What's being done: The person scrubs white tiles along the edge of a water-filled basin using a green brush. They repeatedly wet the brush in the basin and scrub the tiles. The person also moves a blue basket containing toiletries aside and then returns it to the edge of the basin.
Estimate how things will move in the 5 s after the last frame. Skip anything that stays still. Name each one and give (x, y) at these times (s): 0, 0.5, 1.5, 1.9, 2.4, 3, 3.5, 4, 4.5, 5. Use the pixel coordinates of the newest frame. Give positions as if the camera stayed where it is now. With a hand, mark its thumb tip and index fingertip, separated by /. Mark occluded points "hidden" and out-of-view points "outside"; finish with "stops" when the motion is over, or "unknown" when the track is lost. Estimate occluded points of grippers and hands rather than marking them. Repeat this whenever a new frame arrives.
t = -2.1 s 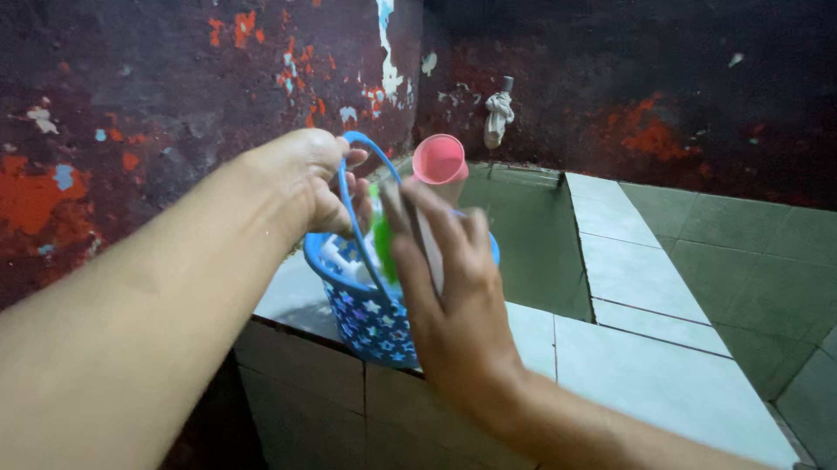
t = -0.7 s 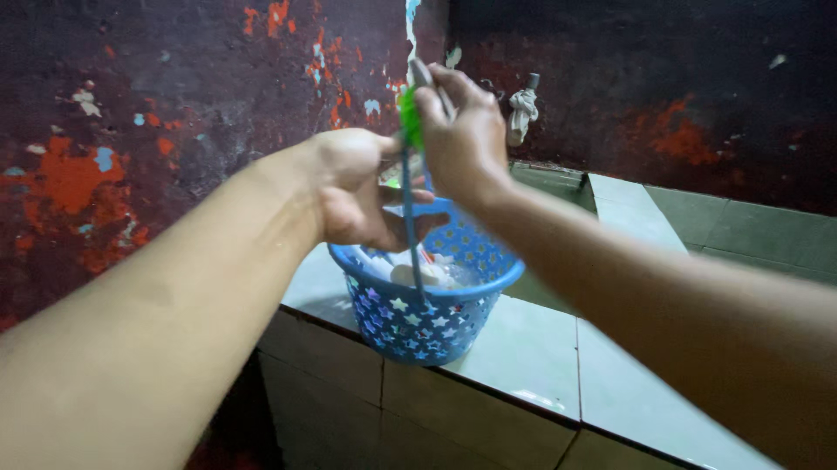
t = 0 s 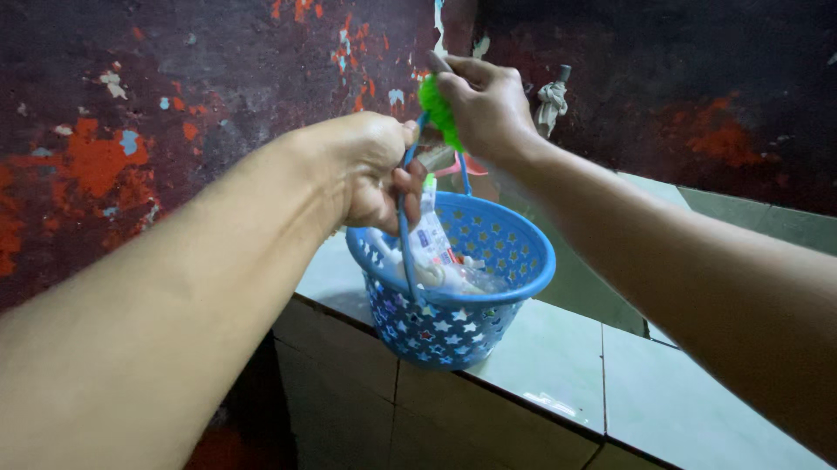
blue star-patterned basket of toiletries: (447, 285) (465, 279) (506, 299) (494, 312) (496, 305) (518, 296) (499, 302) (510, 288) (509, 299) (502, 297)
green-bristled scrub brush: (442, 104) (549, 134) (591, 122) (420, 141) (433, 124) (541, 121) (428, 139) (465, 107) (622, 221) (633, 277)
left hand: (416, 128)/(432, 153) (500, 120)/(510, 128) (424, 183)/(431, 191) (411, 180)/(432, 177) (412, 189)/(432, 181) (431, 181)/(444, 185) (426, 183)/(445, 172) (422, 183)/(434, 181) (424, 202)/(426, 203) (426, 254)/(426, 259)
right hand: (451, 79)/(447, 70) (537, 94)/(527, 116) (565, 170)/(584, 102) (410, 152)/(418, 105) (429, 142)/(439, 93) (551, 119)/(571, 94) (435, 148)/(439, 105) (453, 122)/(451, 99) (618, 185)/(615, 206) (639, 275)/(646, 235)

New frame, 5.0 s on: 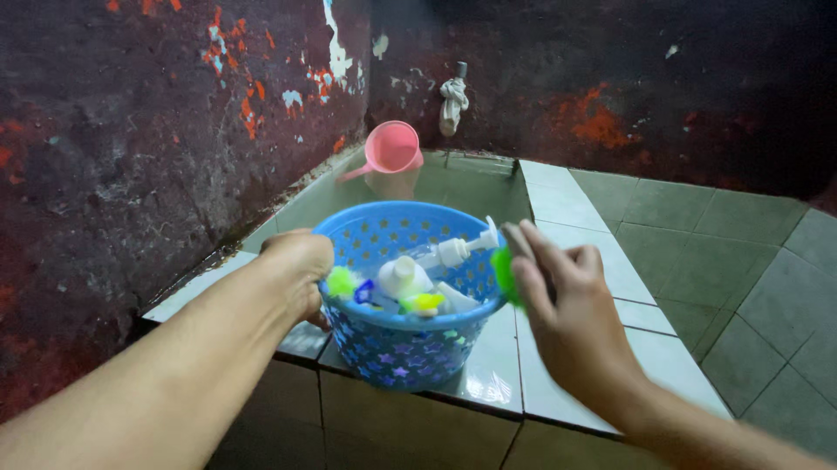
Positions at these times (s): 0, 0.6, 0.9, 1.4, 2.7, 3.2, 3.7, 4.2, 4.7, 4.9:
blue star-patterned basket of toiletries: (409, 298) (408, 289) (406, 286) (402, 284) (408, 286) (464, 290) (581, 267) (673, 260) (641, 240) (627, 223)
green-bristled scrub brush: (514, 268) (511, 280) (485, 275) (508, 258) (527, 328) (640, 374) (618, 382) stops
left hand: (323, 265)/(325, 270) (333, 269)/(336, 273) (338, 273)/(341, 278) (339, 279)/(342, 284) (370, 276)/(383, 280) (405, 259)/(421, 264) (527, 226)/(544, 233) (644, 207)/(624, 221) (605, 192)/(605, 209) (587, 212)/(579, 224)
right hand: (521, 264)/(526, 223) (499, 280)/(515, 235) (477, 285)/(492, 235) (506, 252)/(519, 213) (532, 308)/(534, 291) (666, 356)/(665, 361) (730, 232)/(651, 297) (803, 234)/(736, 258) (704, 238)/(676, 240) (668, 224)/(648, 224)

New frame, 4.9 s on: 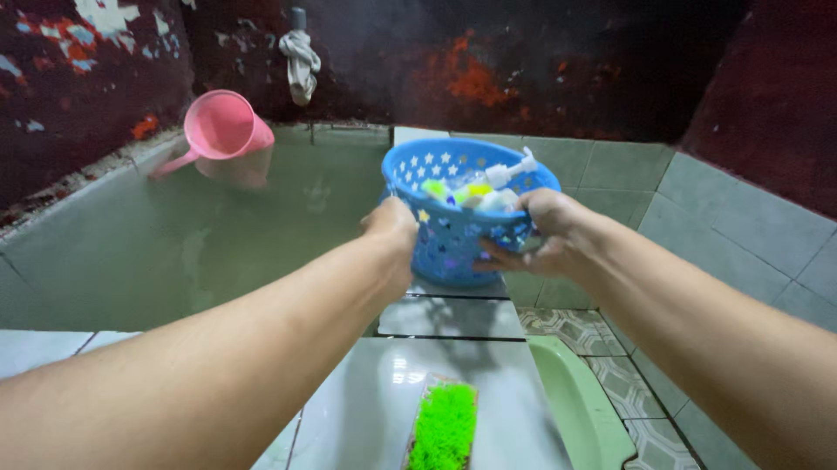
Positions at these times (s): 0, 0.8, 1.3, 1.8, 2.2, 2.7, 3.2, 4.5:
blue star-patterned basket of toiletries: (467, 213) (423, 134) (409, 128) (420, 123) stops
green-bristled scrub brush: (445, 427) (445, 427) (445, 427) (445, 427) (445, 427) (422, 384) (380, 337) outside
left hand: (408, 208)/(409, 221) (429, 295)/(417, 257) (433, 301)/(422, 256) (423, 300)/(401, 276) (342, 338)/(330, 298) outside/(159, 370) outside/(151, 380) outside/(122, 374)
right hand: (503, 213)/(487, 212) (454, 111)/(448, 127) (421, 98)/(420, 121) (427, 260)/(425, 244) (430, 418)/(464, 342) (405, 401)/(463, 371) (365, 309)/(396, 298) outside/(197, 444)

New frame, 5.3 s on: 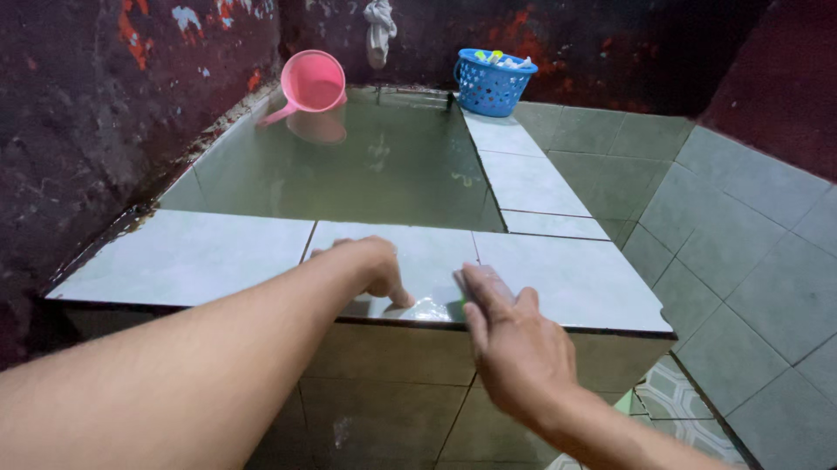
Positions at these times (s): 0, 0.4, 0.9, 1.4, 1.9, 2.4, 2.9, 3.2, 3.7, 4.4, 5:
green-bristled scrub brush: (481, 292) (478, 273) (470, 263) (469, 279) (430, 262) (413, 267) (404, 269) (364, 277) (331, 281) (318, 271) (330, 272)
left hand: (416, 308)/(380, 276) (419, 305)/(383, 276) (414, 307)/(377, 277) (410, 308)/(388, 247) (447, 258)/(392, 224) (408, 284)/(369, 252) (408, 291)/(377, 270) (372, 297)/(337, 269) (343, 305)/(301, 274) (327, 299)/(294, 262) (332, 302)/(307, 262)
right hand: (478, 304)/(478, 270) (477, 270)/(471, 240) (471, 268)/(466, 238) (474, 288)/(469, 254) (431, 214)/(413, 242) (457, 193)/(441, 204) (443, 194)/(435, 207) (422, 171)/(406, 193) (388, 174)/(370, 194) (355, 163)/(346, 189) (356, 207)/(343, 214)

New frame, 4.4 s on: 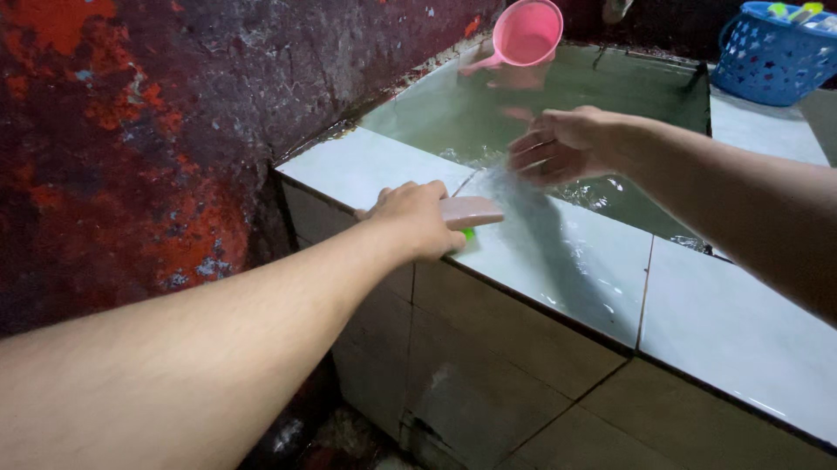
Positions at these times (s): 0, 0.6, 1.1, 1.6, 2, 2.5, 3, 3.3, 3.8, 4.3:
green-bristled scrub brush: (462, 218) (472, 223) (450, 226) (419, 215) (415, 212) (409, 223) (409, 223) (453, 186) (436, 207) (549, 254)
left hand: (461, 248)/(446, 205) (465, 252)/(457, 208) (444, 258)/(430, 183) (413, 220)/(404, 185) (414, 228)/(407, 188) (408, 230)/(407, 188) (402, 222)/(407, 184) (412, 228)/(404, 187) stops
right hand: (542, 127)/(522, 152) (523, 171)/(509, 175) (453, 233)/(459, 197) (438, 230)/(441, 191) (430, 230)/(432, 192) (424, 247)/(427, 210) (427, 247)/(422, 203) (448, 189)/(454, 162) (430, 212)/(431, 182) (529, 274)/(562, 236)

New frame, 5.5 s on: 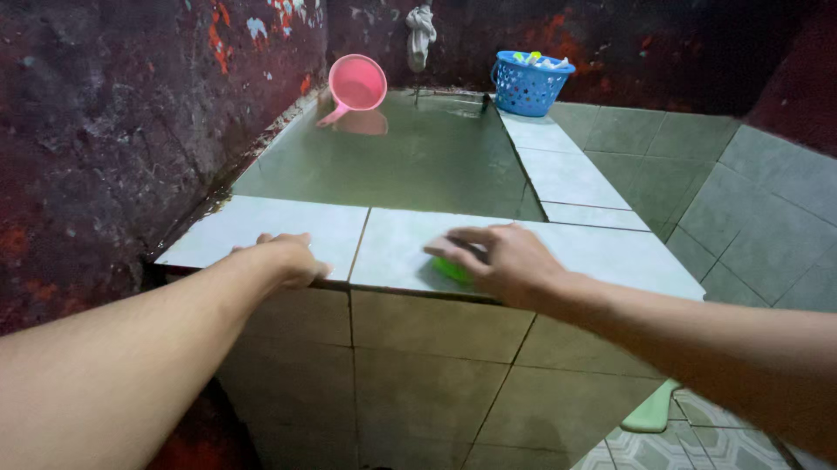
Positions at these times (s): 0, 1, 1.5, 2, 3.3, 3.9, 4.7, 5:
green-bristled scrub brush: (454, 260) (608, 274) (589, 254) (581, 244) (525, 222) (526, 234) (642, 238) (559, 239)
left hand: (328, 270)/(301, 238) (432, 281)/(414, 256) (468, 303)/(428, 248) (469, 296)/(420, 236) (462, 294)/(448, 247) (461, 294)/(450, 242) (507, 292)/(500, 251) (545, 294)/(522, 238)
right hand: (441, 252)/(441, 237) (605, 256)/(615, 254) (578, 244)/(589, 231) (573, 234)/(581, 229) (524, 227)/(524, 207) (525, 233)/(528, 206) (635, 236)/(640, 219) (571, 243)/(576, 219)

